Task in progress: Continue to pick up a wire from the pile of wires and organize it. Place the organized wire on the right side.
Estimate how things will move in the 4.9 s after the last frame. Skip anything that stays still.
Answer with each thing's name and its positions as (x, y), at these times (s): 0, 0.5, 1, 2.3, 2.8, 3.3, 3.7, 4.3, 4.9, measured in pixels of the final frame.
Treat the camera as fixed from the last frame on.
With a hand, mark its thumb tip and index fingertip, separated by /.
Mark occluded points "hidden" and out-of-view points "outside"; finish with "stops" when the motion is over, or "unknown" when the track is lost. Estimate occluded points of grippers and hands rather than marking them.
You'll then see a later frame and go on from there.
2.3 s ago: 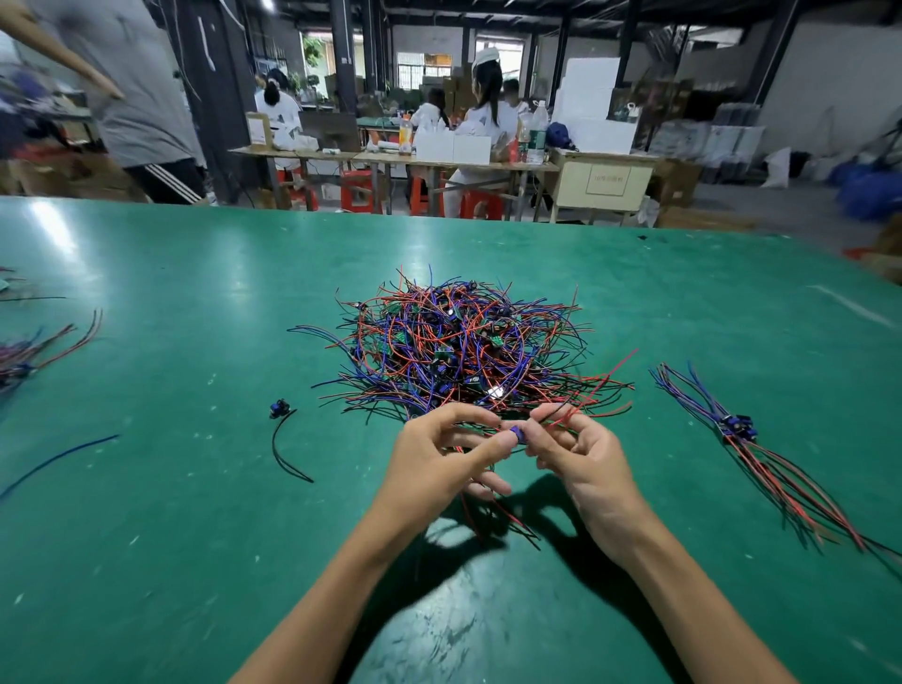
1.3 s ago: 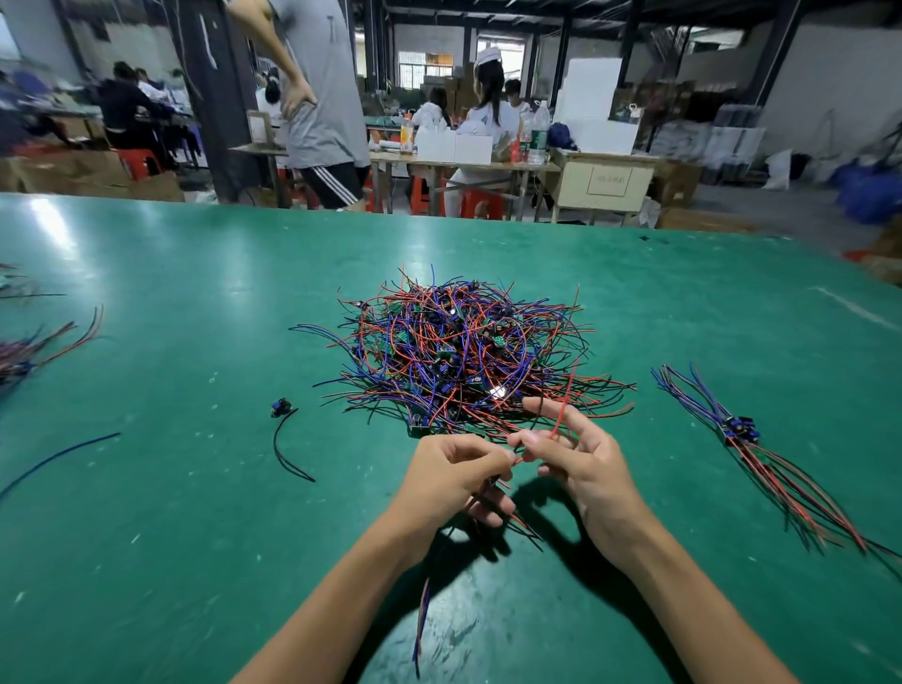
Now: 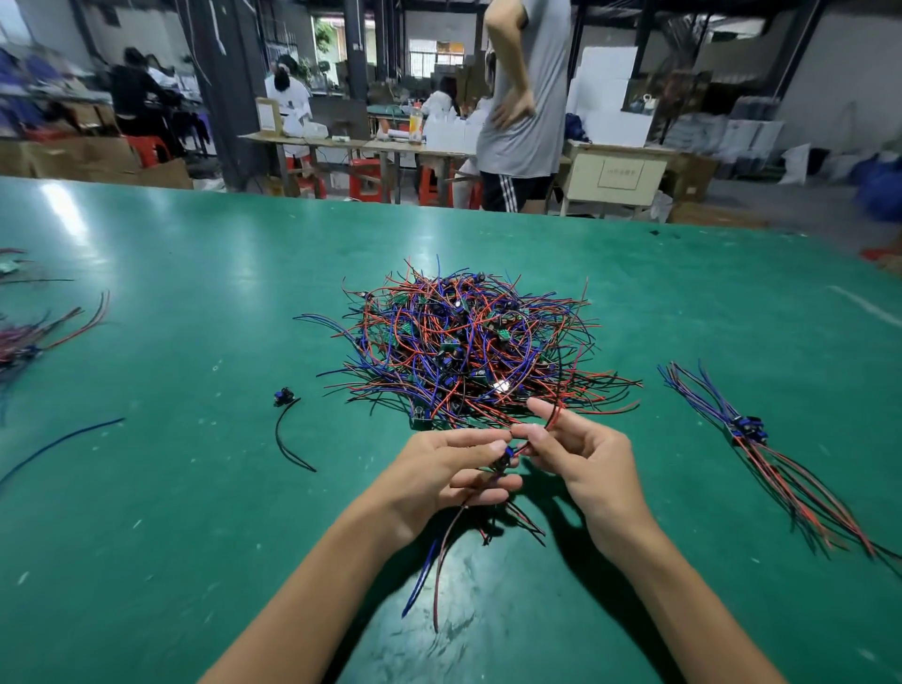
small circuit board with red, black and blue wires: (505, 458) (491, 485) (504, 476) (464, 428) (508, 416) (516, 458) (505, 473) (500, 498) (491, 470)
left hand: (507, 447)/(516, 439) (511, 452)/(514, 456) (515, 451)/(518, 435) (472, 397)/(485, 407) (490, 410)/(490, 412) (498, 425)/(508, 427) (506, 453)/(519, 463) (513, 482)/(520, 492) (499, 452)/(514, 464)
right hand: (524, 428)/(526, 401) (515, 437)/(519, 424) (523, 426)/(497, 429) (460, 471)/(481, 434) (529, 407)/(513, 423) (519, 423)/(515, 451) (507, 430)/(486, 429) (532, 427)/(509, 435) (549, 396)/(513, 404)

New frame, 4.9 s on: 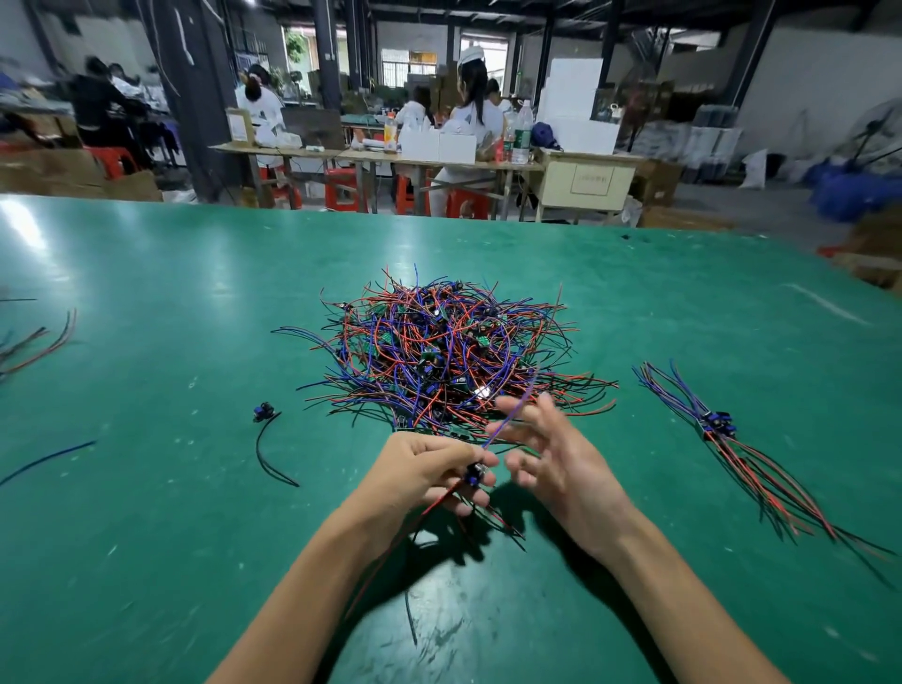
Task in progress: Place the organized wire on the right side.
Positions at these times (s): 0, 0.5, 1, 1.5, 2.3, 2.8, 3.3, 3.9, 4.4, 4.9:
small circuit board with red, black and blue wires: (474, 475) (539, 428) (542, 420) (534, 405) (542, 421) (693, 352) hidden hidden hidden hidden
small circuit board with red, black and blue wires: hidden hidden hidden hidden hidden hidden (456, 443) (471, 417) (473, 419) (469, 436)
left hand: (481, 457)/(496, 468) (472, 444)/(483, 446) (463, 432)/(467, 431) (453, 420)/(451, 439) (466, 430)/(457, 434) (453, 414)/(457, 443) (447, 439)/(445, 431) (473, 441)/(468, 414) (466, 434)/(464, 409) (434, 411)/(436, 401)
right hand: (528, 400)/(493, 409) (559, 397)/(549, 395) (563, 396)/(559, 397) (566, 392)/(562, 401) (573, 397)/(564, 390) (692, 341)/(673, 339) (508, 412)/(520, 421) (505, 412)/(507, 411) (500, 412)/(498, 403) (516, 417)/(503, 401)

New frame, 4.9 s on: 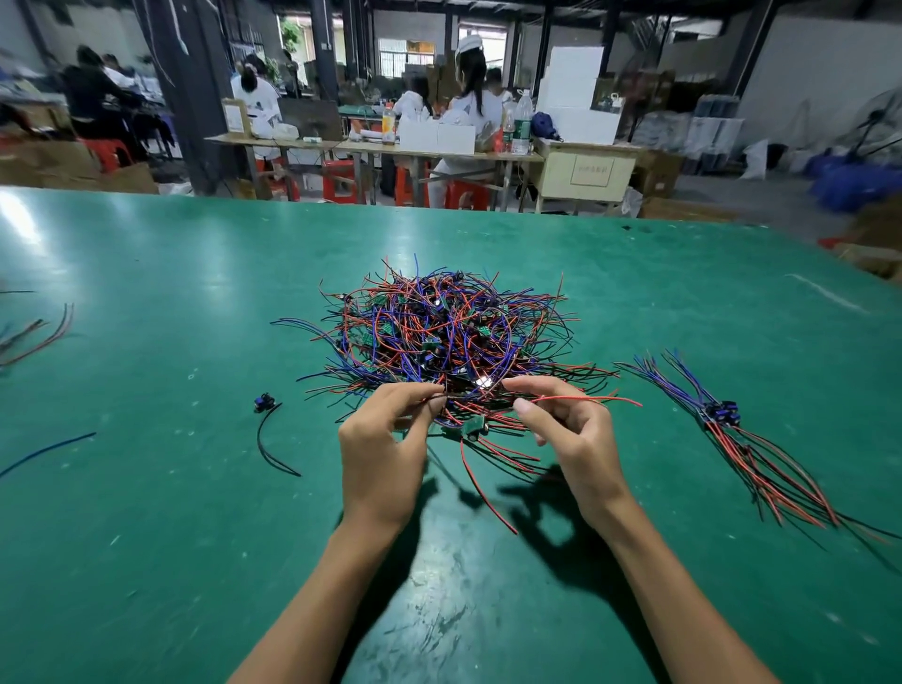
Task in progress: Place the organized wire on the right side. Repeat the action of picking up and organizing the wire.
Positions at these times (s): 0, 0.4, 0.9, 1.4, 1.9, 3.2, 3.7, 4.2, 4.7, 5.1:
small circuit board with red, black and blue wires: (472, 424) (475, 416) (517, 397) (480, 421) (494, 398) (509, 398) (565, 375) (514, 429) (479, 460) (480, 463)
left hand: (436, 400)/(439, 389) (387, 391)/(432, 383) (480, 416)/(481, 411) (455, 408)/(442, 401) (487, 433)/(477, 379) (485, 421)/(489, 415) (480, 425)/(485, 425) (478, 402)/(494, 422) (486, 438)/(490, 435) (496, 435)/(485, 438)
right hand: (518, 405)/(505, 389) (530, 389)/(523, 374) (562, 377)/(565, 345) (532, 389)/(516, 384) (532, 406)/(506, 382) (539, 378)/(529, 388) (597, 361)/(593, 369) (517, 395)/(507, 406) (490, 420)/(492, 421) (485, 421)/(492, 419)

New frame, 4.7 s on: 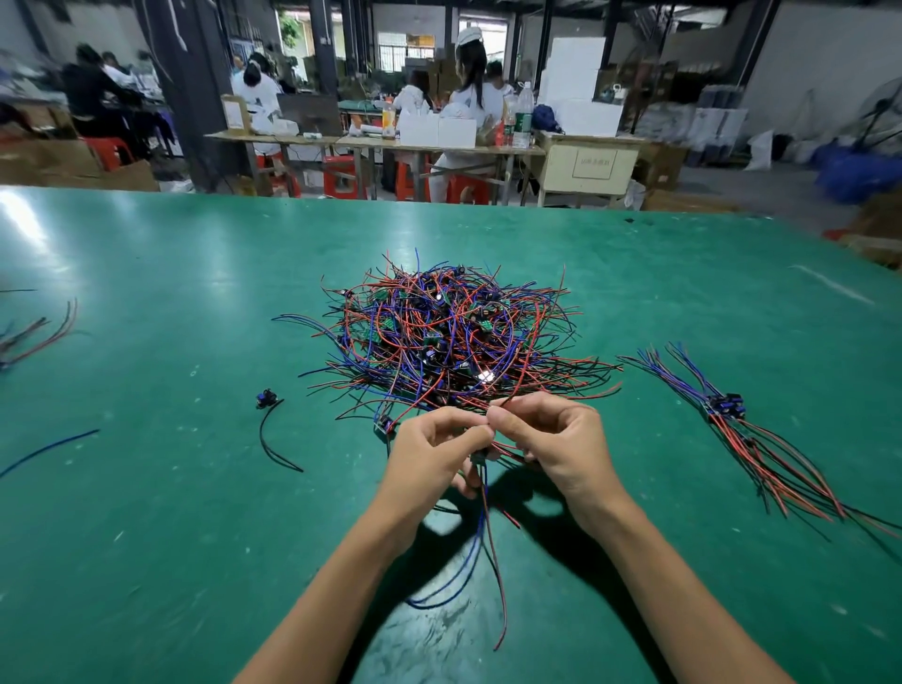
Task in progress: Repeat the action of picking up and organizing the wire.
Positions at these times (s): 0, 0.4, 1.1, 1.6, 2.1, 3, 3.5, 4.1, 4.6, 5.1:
small circuit board with red, black and blue wires: (481, 454) (482, 457) (487, 456) (502, 452) (501, 439) (473, 458) (493, 488) (488, 462) (465, 407) (507, 390)
left hand: (488, 432)/(492, 429) (497, 429)/(486, 432) (487, 428)/(490, 425) (496, 425)/(503, 429) (495, 443)/(504, 423) (490, 430)/(496, 443) (520, 468)/(510, 488) (511, 434)/(517, 441) (454, 388)/(455, 399) (462, 387)/(453, 389)
right hand: (492, 414)/(494, 415) (487, 415)/(493, 413) (490, 413)/(482, 404) (499, 404)/(487, 405) (511, 392)/(503, 393) (490, 410)/(467, 420) (557, 396)/(541, 393) (556, 374)/(518, 385) (475, 415)/(481, 408) (517, 380)/(503, 399)

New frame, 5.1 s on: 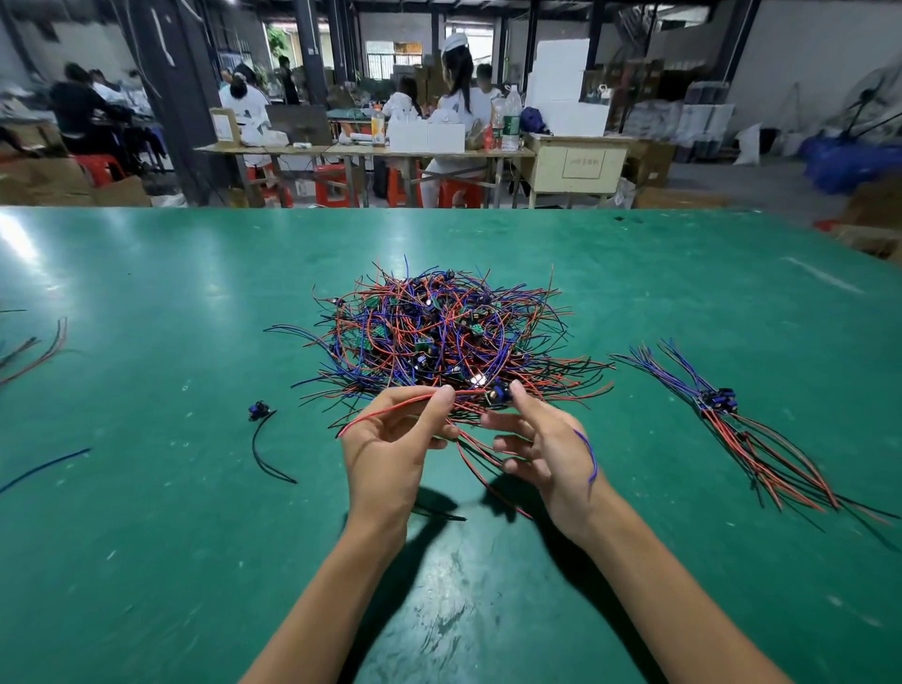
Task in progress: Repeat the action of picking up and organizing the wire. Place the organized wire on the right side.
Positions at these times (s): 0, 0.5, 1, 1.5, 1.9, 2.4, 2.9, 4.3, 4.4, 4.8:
small circuit board with red, black and blue wires: (496, 394) (563, 386) (491, 427) (496, 425) (479, 453) (474, 452) (476, 456) (475, 490) (477, 490) (471, 479)
left hand: (451, 393)/(442, 395) (440, 424)/(459, 398) (488, 431)/(495, 413) (498, 444)/(507, 443) (482, 424)/(495, 442) (478, 423)/(483, 426) (483, 431)/(496, 432) (501, 475)/(496, 488) (503, 475)/(493, 491) (496, 460)/(496, 468)
right hand: (506, 383)/(493, 402) (559, 362)/(561, 383) (493, 397)/(489, 411) (506, 388)/(496, 393) (488, 407)/(477, 414) (490, 411)/(472, 418) (482, 413)/(457, 417) (537, 396)/(518, 401) (547, 396)/(525, 398) (551, 366)/(526, 380)

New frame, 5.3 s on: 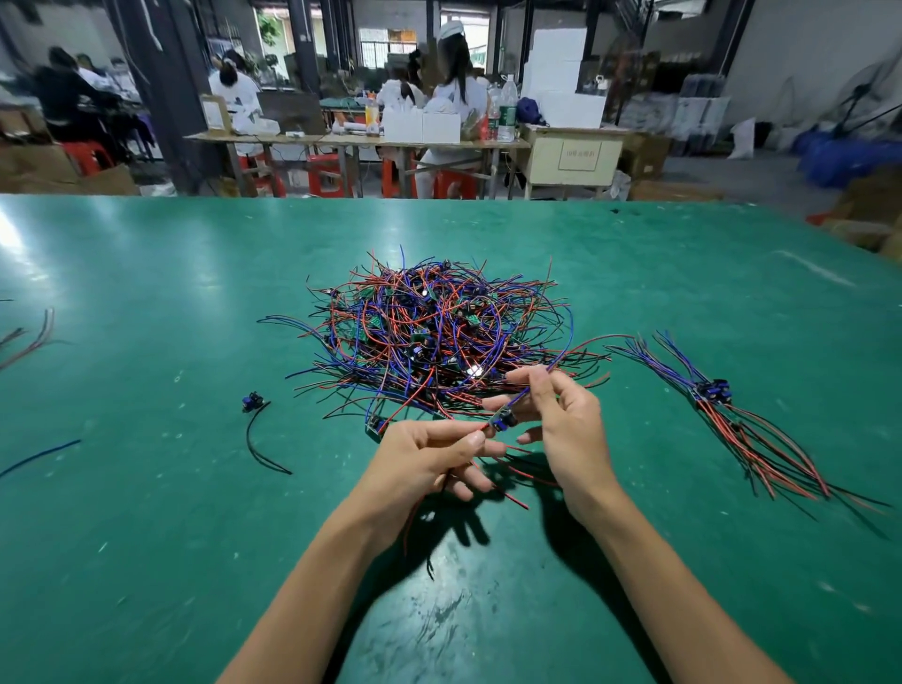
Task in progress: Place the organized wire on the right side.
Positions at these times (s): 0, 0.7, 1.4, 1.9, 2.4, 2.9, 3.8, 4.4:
small circuit board with red, black and blue wires: (502, 419) (547, 371) (537, 378) (725, 343) hidden hidden hidden hidden
small circuit board with red, black and blue wires: hidden (443, 423) (443, 423) (443, 423) (443, 423) (462, 415) (476, 390) (553, 364)
left hand: (482, 439)/(493, 435) (436, 387)/(442, 399) (413, 388)/(412, 372) (406, 384)/(424, 383) (409, 398)/(419, 386) (454, 427)/(455, 400) (458, 405)/(469, 400) (441, 398)/(446, 393)
right hand: (534, 365)/(507, 379) (595, 349)/(569, 360) (588, 351)/(562, 362) (696, 284)/(682, 307) (527, 375)/(527, 371) (492, 407)/(486, 407) (501, 385)/(485, 383) (576, 358)/(563, 364)

